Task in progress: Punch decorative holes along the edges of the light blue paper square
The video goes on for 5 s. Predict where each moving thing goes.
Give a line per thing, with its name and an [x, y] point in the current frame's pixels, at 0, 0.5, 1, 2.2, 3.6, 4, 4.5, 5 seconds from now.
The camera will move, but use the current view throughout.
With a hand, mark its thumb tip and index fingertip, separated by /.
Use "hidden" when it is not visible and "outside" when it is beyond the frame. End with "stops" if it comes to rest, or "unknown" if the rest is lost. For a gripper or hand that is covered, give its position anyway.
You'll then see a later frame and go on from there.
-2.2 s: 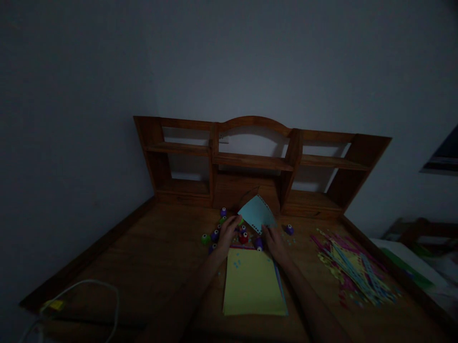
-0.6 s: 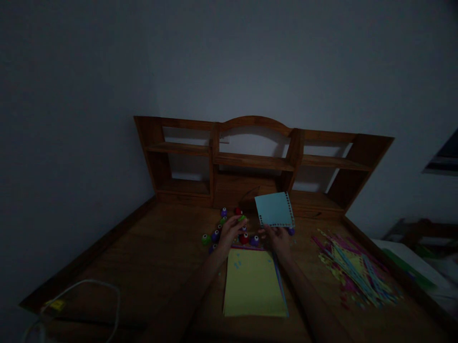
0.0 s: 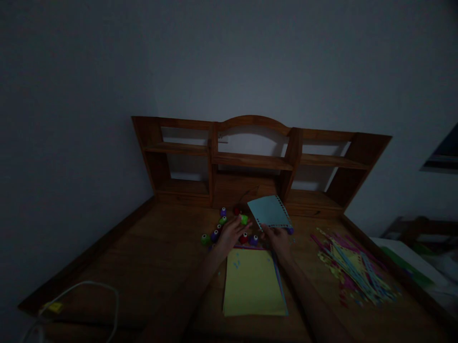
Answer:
light blue paper square: [269, 212] [269, 210] [270, 210] [261, 235] [267, 217] [266, 218] [261, 216] [261, 216]
green craft punch: [244, 220] [233, 216] [240, 219] hidden [250, 226] stops
left hand: [241, 218]/[242, 218] [231, 214]/[236, 215] [245, 220]/[244, 219] [254, 233]/[253, 225] [254, 231]/[254, 222] [254, 230]/[254, 223] [252, 226]/[252, 225] [252, 226]/[251, 224]
right hand: [265, 225]/[263, 236] [265, 225]/[264, 235] [266, 225]/[264, 234] [266, 235]/[263, 227] [263, 226]/[263, 237] [262, 227]/[263, 237] [257, 233]/[259, 238] [257, 233]/[256, 226]

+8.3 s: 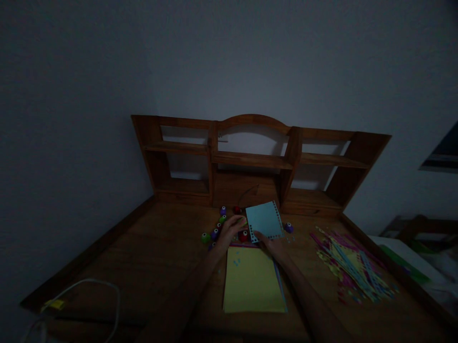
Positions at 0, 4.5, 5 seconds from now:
purple craft punch: [215, 233] [216, 234] [219, 223]
left hand: [245, 220]/[245, 219] [217, 237]/[214, 233] [223, 227]/[219, 223]
right hand: [258, 231]/[258, 222] [269, 223]/[266, 219] [268, 223]/[268, 218]

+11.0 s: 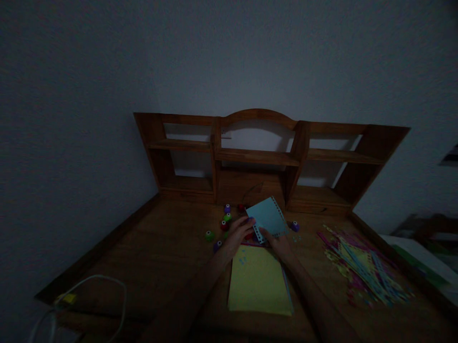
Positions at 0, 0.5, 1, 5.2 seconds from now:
left hand: [255, 221]/[254, 218] [255, 221]/[255, 219] [255, 223]/[255, 221] [204, 226]/[207, 226]

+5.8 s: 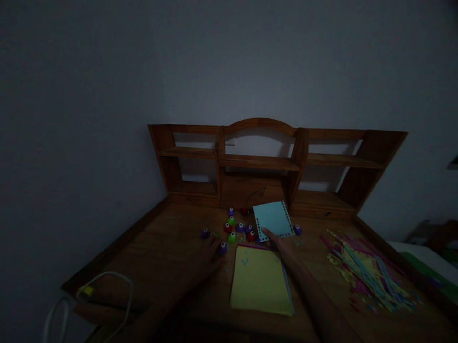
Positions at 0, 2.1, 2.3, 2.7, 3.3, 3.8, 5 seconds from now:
light blue paper square: hidden hidden [288, 216] [284, 218] [281, 219] [276, 218] [268, 220]
red craft punch: [228, 228] [228, 228] [227, 217] [242, 209] [250, 222] [252, 221] [255, 223]
left hand: [224, 256]/[224, 244] [229, 231]/[233, 228] [231, 220]/[232, 217] [247, 212]/[247, 204] [256, 228]/[254, 217] [252, 223]/[255, 217] [257, 228]/[258, 221]

